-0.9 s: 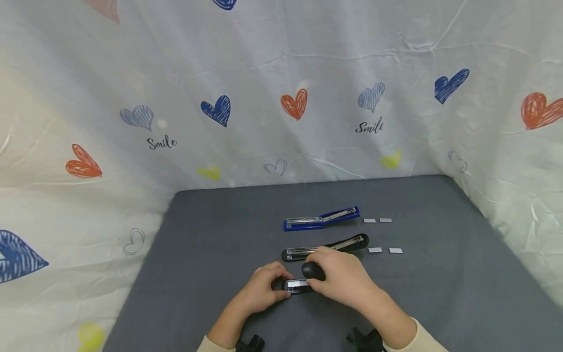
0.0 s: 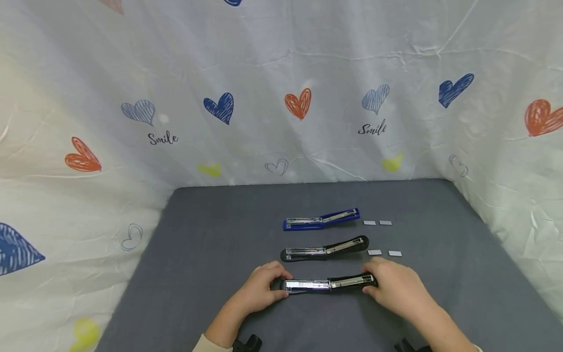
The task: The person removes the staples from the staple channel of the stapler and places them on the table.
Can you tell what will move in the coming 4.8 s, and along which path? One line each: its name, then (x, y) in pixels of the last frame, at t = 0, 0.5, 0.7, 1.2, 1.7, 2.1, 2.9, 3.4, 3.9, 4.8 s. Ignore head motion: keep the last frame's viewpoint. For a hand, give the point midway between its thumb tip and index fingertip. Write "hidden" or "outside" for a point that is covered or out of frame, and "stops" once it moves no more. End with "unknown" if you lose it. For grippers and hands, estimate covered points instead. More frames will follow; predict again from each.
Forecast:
black stapler: (327, 285) (327, 284) (326, 284) (319, 286) (310, 287) (308, 287) (319, 285) (326, 285) stops
silver staple strip: (305, 284) (305, 284) (305, 284) (305, 284) (305, 283) (304, 282) (316, 276) (345, 268) (376, 265) (381, 284)
right hand: (361, 283) (356, 277) (351, 272) (311, 287) (310, 291) (307, 288) (320, 278) (346, 269) (378, 265) (382, 286)

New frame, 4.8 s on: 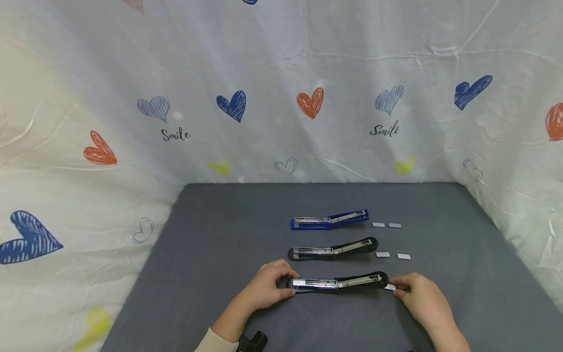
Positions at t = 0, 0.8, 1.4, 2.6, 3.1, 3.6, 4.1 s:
black stapler: (334, 285) (334, 285) (314, 287) (348, 283) (348, 283) (329, 285) (332, 285)
silver staple strip: (299, 282) (299, 282) (299, 282) (296, 282) (296, 282) (324, 272) (375, 267)
right hand: (390, 288) (358, 259) (312, 283) (296, 287) (295, 281) (325, 271) (377, 269)

